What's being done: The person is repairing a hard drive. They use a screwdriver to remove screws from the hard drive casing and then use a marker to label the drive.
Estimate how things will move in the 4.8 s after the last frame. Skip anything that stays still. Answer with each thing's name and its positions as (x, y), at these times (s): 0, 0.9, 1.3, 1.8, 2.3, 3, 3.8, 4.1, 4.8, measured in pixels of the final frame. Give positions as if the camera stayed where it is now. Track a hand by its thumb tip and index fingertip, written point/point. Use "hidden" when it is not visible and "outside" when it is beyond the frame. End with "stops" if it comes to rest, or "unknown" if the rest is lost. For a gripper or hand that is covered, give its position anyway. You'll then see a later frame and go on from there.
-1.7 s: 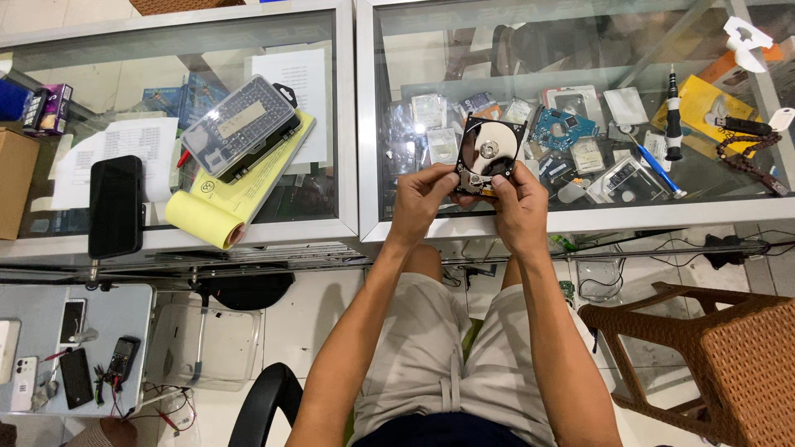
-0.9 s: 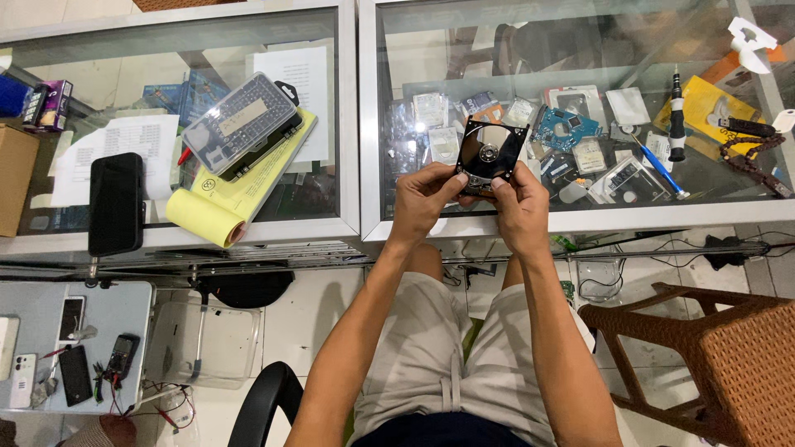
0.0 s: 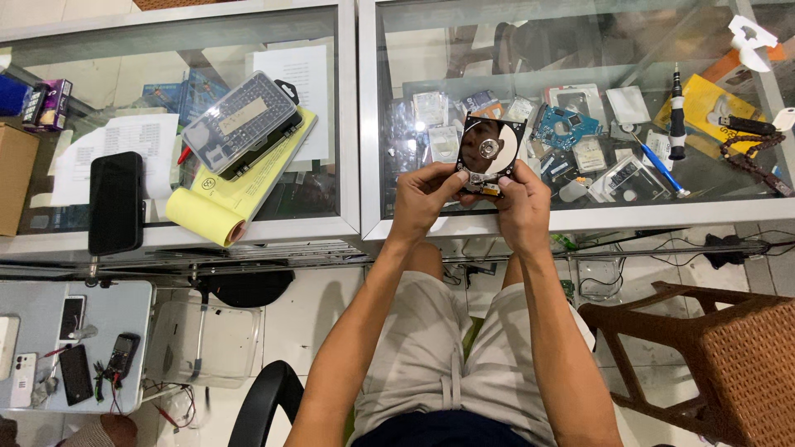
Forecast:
left hand: (466, 175)/(467, 167) (468, 179)/(468, 169) (471, 180)/(469, 172) (467, 185)/(462, 183) (465, 184)/(464, 179) (465, 178)/(462, 173) (464, 176)/(462, 171) (463, 176)/(464, 173) (466, 181)/(462, 179)
right hand: (507, 181)/(497, 165) (475, 180)/(492, 156) (479, 181)/(493, 162) (474, 183)/(486, 148) (478, 182)/(491, 149) (477, 181)/(492, 146) (496, 182)/(488, 154) (477, 183)/(487, 156) (473, 186)/(487, 154)

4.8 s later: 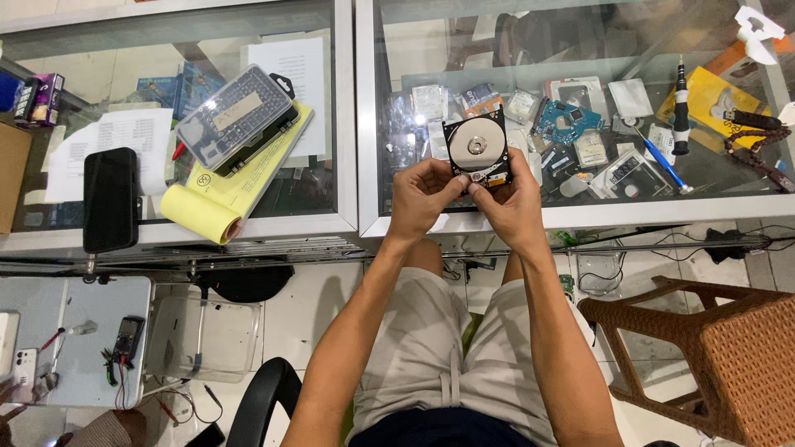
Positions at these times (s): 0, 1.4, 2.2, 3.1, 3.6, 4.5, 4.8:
open hard drive with exposed platter: (478, 150) (454, 136) (467, 144) stops
left hand: (466, 177)/(461, 175) (438, 161)/(438, 153) (449, 172)/(448, 165) (456, 181)/(453, 170) stops
right hand: (473, 182)/(487, 150) (586, 169)/(586, 161) (605, 149)/(606, 150) (464, 174)/(464, 171) stops

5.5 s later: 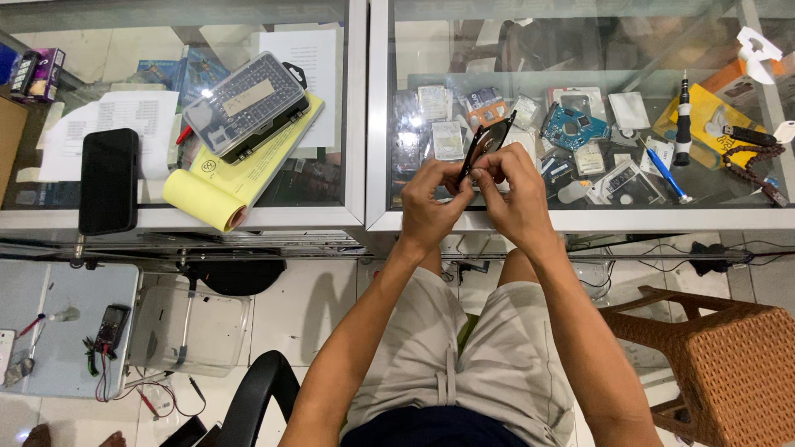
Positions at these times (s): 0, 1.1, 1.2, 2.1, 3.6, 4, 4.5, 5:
black and silver screwdriver: (684, 120) (684, 120) (684, 120) (684, 120) (522, 215) (515, 212) (516, 210) (509, 213)
right hand: (475, 168)/(478, 167) (477, 170)/(490, 170) (478, 172)/(489, 170) (481, 167)/(496, 173) (516, 216)/(517, 202) (509, 214)/(509, 202) (514, 212)/(514, 205) (514, 225)/(517, 211)

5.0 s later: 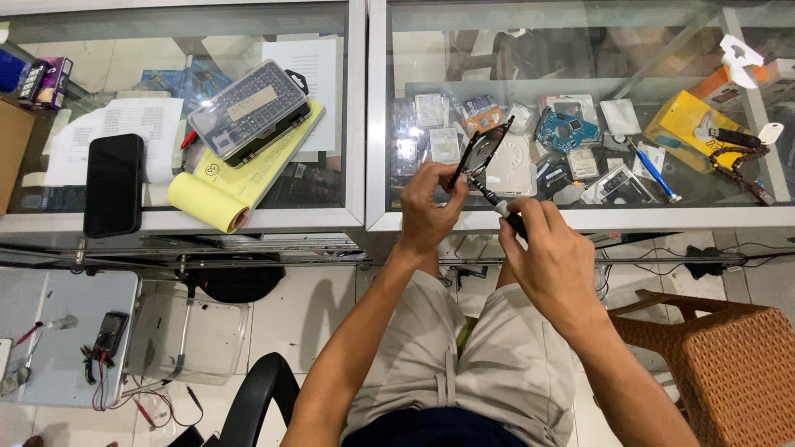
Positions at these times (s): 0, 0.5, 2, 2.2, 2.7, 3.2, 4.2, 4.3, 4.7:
black and silver screwdriver: (504, 210) (504, 207) (512, 206) (512, 204) (508, 203) (501, 196) stops
right hand: (509, 222)/(512, 209) (504, 212)/(512, 208) (506, 209)/(517, 213) (507, 215)/(521, 204) (503, 208)/(516, 205) (500, 203)/(508, 200) (498, 202)/(505, 195) (496, 200)/(505, 194) (502, 203)/(507, 196)

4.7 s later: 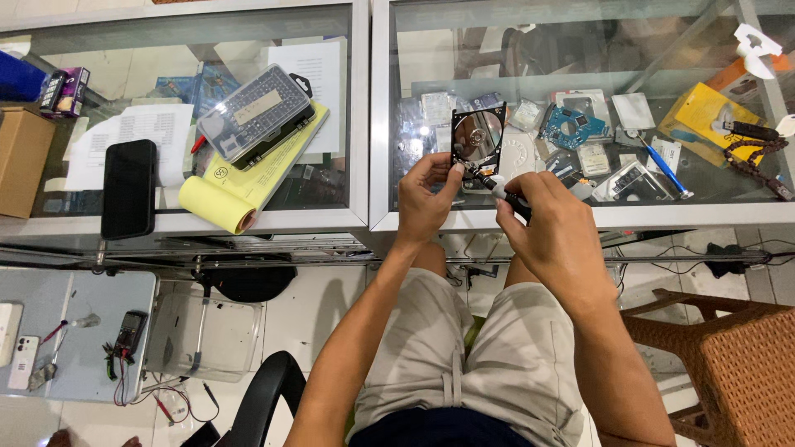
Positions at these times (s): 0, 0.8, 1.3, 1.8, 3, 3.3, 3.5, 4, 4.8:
black and silver screwdriver: (501, 191) (573, 159) (559, 161) (534, 152) (511, 160) (512, 160) (516, 159) (516, 161) (488, 153)
right hand: (504, 202)/(509, 195) (567, 175)/(557, 171) (552, 176)/(540, 178) (509, 159)/(512, 159) (481, 173)/(503, 153) (480, 175)/(495, 163) (488, 172)/(500, 164) (488, 168)/(499, 168) (465, 167)/(469, 166)

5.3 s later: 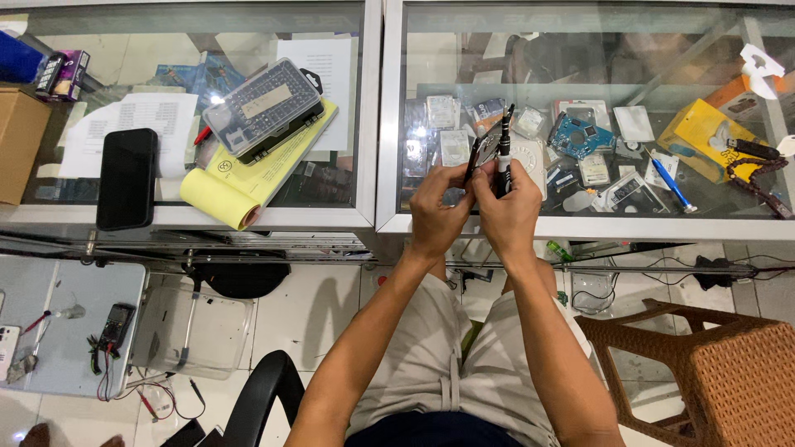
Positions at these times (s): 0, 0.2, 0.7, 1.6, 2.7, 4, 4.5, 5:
open hard drive with exposed platter: (486, 148) (486, 148) (485, 150) (438, 137) (440, 141) (443, 147) (398, 138) (423, 132)
black and silver screwdriver: (503, 156) (500, 155) (501, 159) (627, 159) (615, 161) (586, 166) (482, 178) (637, 116)
left hand: (479, 176)/(473, 165) (479, 178)/(474, 165) (476, 178)/(470, 164) (440, 160)/(438, 155) (449, 168)/(443, 153) (459, 170)/(443, 158) (423, 154)/(404, 142) (437, 159)/(425, 142)
right hand: (483, 173)/(485, 175) (483, 172)/(485, 175) (485, 172)/(488, 176) (597, 167)/(598, 172) (598, 167)/(593, 170) (559, 168)/(560, 175) (480, 193)/(486, 186) (644, 128)/(645, 121)

